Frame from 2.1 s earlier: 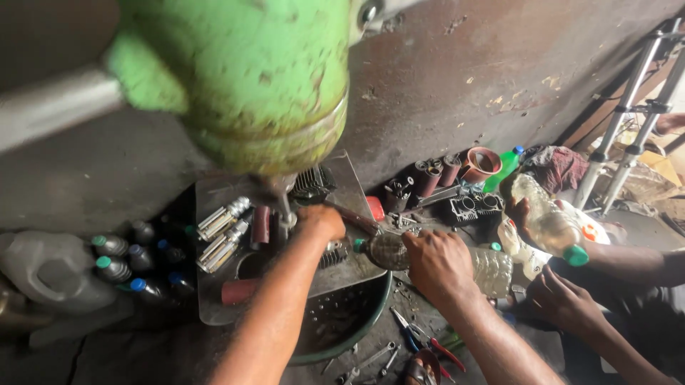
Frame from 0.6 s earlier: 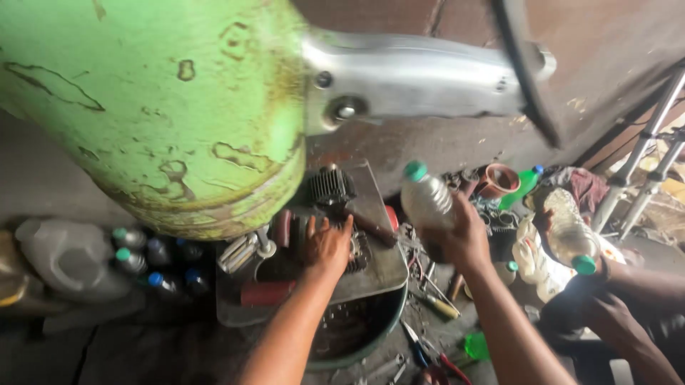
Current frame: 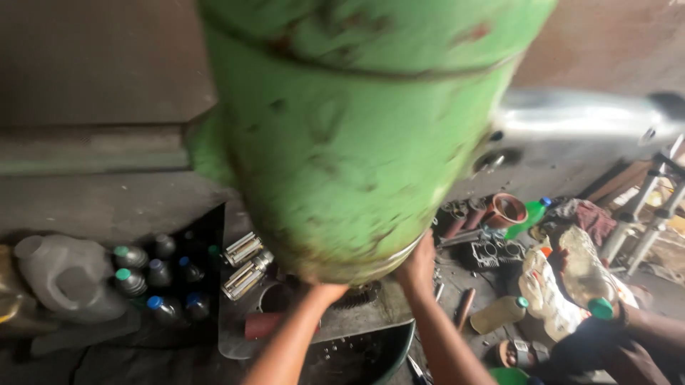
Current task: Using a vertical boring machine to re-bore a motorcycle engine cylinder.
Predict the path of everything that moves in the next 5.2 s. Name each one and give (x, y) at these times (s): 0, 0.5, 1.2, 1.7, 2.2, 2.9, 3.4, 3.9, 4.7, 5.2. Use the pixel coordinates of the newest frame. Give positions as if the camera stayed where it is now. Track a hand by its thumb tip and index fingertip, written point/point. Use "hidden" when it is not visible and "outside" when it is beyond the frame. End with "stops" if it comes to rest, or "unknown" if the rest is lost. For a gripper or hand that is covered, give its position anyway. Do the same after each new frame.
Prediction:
clear plastic bottle with teal cap: (415, 206) (395, 195) stops
dark brown stick: hidden hidden hidden (397, 244) (410, 262) hidden hidden hidden hidden hidden
left hand: (360, 254)/(361, 241) (356, 260)/(354, 255) (354, 253)/(353, 249) (365, 249)/(354, 210) (358, 237)/(355, 219) (384, 260)/(370, 235) (384, 268)/(373, 248) (380, 252)/(376, 232) (383, 283)/(363, 252) unknown
right hand: (393, 240)/(411, 226) (365, 264)/(369, 258) (367, 286)/(381, 262) (405, 256)/(415, 237) (424, 275)/(430, 251) (362, 233)/(367, 191) (379, 183)/(383, 152) (383, 159)/(385, 146) (383, 241)/(385, 208) (380, 225)/(381, 197)

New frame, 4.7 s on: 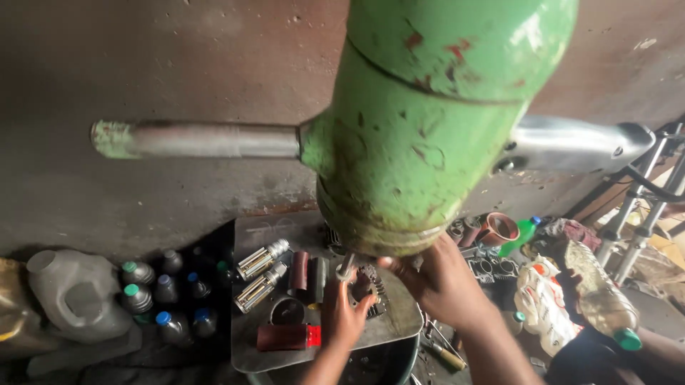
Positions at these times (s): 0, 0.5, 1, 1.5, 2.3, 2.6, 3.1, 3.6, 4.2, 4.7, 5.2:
red honing tool wrapped in sandpaper: (288, 338) (288, 338) (288, 338) (288, 338) (289, 331) (317, 335) (389, 329) (365, 319) (352, 354) (359, 357) (384, 319)
dark brown stick: hidden hidden hidden (405, 280) (384, 286) hidden hidden hidden hidden hidden hidden
right hand: (388, 271)/(389, 239) (379, 252)/(380, 224) (387, 368)/(379, 357) (426, 309)/(422, 286) (376, 296)/(384, 273) (362, 327)/(359, 306) (375, 319)/(366, 311) (373, 310)/(375, 307) (355, 302)/(363, 309) (354, 308)/(361, 304) (377, 318)/(372, 276)

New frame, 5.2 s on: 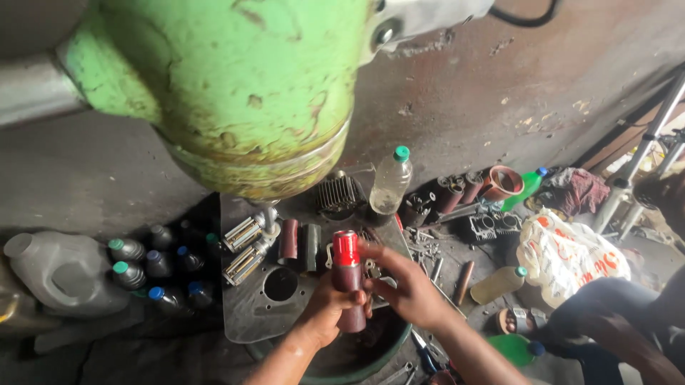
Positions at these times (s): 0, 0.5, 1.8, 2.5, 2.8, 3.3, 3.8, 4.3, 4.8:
green two-handled power drill: (246, 80) (246, 80) (246, 80) (246, 80) (246, 80) (246, 80) (246, 80) (246, 80) (335, 46)
red honing tool wrapped in sandpaper: (348, 280) (351, 284) (350, 244) (351, 252) (350, 252) (347, 256) (343, 255) (337, 253) (328, 249)
left hand: (362, 299)/(368, 277) (365, 297)/(367, 281) (359, 263)/(349, 227) (365, 267)/(351, 234) (364, 272)/(354, 229) (360, 270)/(349, 228) (351, 267)/(352, 239) (299, 186)/(300, 160) (338, 177)/(302, 145)
right hand: (364, 284)/(358, 243) (373, 280)/(363, 242) (378, 259)/(379, 230) (348, 249)/(347, 237) (349, 248)/(349, 237) (344, 254)/(347, 243) (345, 259)/(352, 251) (372, 258)/(373, 247) (408, 214)/(404, 199)

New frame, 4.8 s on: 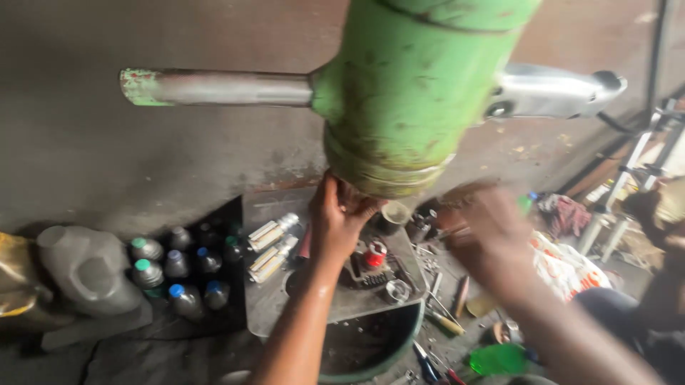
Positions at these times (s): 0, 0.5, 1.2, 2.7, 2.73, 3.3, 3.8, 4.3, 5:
green two-handled power drill: (412, 91) (450, 114) (414, 123) (447, 126) (449, 125) (451, 132) (444, 150) (439, 167) (440, 138)
red honing tool wrapped in sandpaper: (375, 256) (375, 256) hidden (379, 266) (379, 267) (380, 268) (381, 279) (379, 278) (376, 273)
left hand: (383, 195)/(351, 165) (410, 221)/(403, 187) (384, 206)/(367, 191) (320, 144)/(322, 144) (321, 145)/(322, 144) (326, 155)/(322, 149) (320, 168)/(320, 166) (320, 182)/(320, 184) (313, 158)/(311, 154)
right hand: (444, 229)/(443, 216) (473, 189)/(510, 141) (447, 191)/(488, 137) (494, 134)/(505, 114) (494, 135)/(505, 114) (506, 140)/(510, 130) (503, 157)/(502, 145) (484, 187)/(490, 156) (510, 138)/(503, 128)

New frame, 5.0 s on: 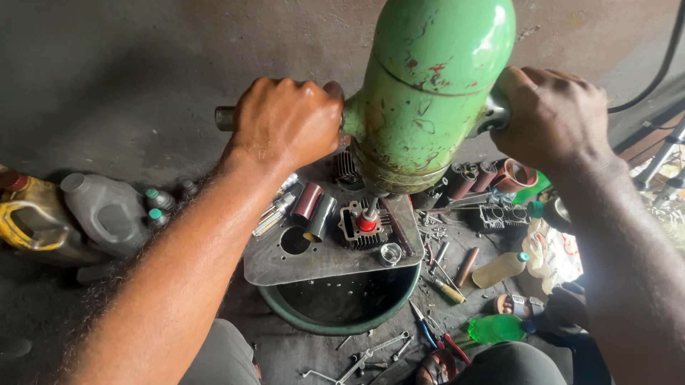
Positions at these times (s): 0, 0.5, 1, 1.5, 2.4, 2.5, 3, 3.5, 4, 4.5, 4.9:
green two-handled power drill: (428, 94) (438, 76) (456, 76) (441, 87) (429, 108) (426, 114) (428, 126) (437, 116) (439, 108) (426, 113) (430, 125)
left hand: (315, 111)/(313, 108) (318, 95)/(319, 91) (321, 86)/(320, 93) (329, 111)/(318, 100) (316, 122)/(315, 124) (317, 125)/(316, 125) (321, 141)/(318, 145) (311, 134)/(312, 144) (311, 119)/(309, 122) (313, 125)/(313, 111) (323, 136)/(311, 138)
right hand: (512, 102)/(506, 91) (522, 95)/(525, 68) (525, 91)/(549, 70) (515, 102)/(530, 87) (506, 127)/(507, 108) (504, 130)/(505, 110) (495, 143)/(499, 127) (503, 119)/(511, 115) (517, 126)/(521, 110) (509, 138)/(510, 121) (502, 134)/(502, 123)

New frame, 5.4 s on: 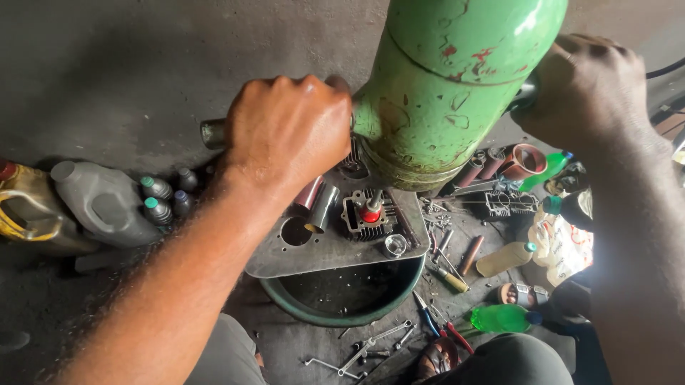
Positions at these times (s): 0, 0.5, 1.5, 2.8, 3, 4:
green two-handled power drill: (449, 83) (461, 70) (439, 90) (458, 78) (464, 70) (437, 93)
left hand: (317, 104)/(316, 110) (328, 92)/(320, 86) (321, 102)/(315, 89) (334, 116)/(310, 99) (338, 107)/(312, 86) (326, 119)/(313, 96)
right hand: (523, 93)/(544, 79) (531, 85)/(561, 63) (526, 108)/(529, 100) (537, 103)/(552, 83) (546, 101)/(560, 71) (533, 119)/(534, 105)

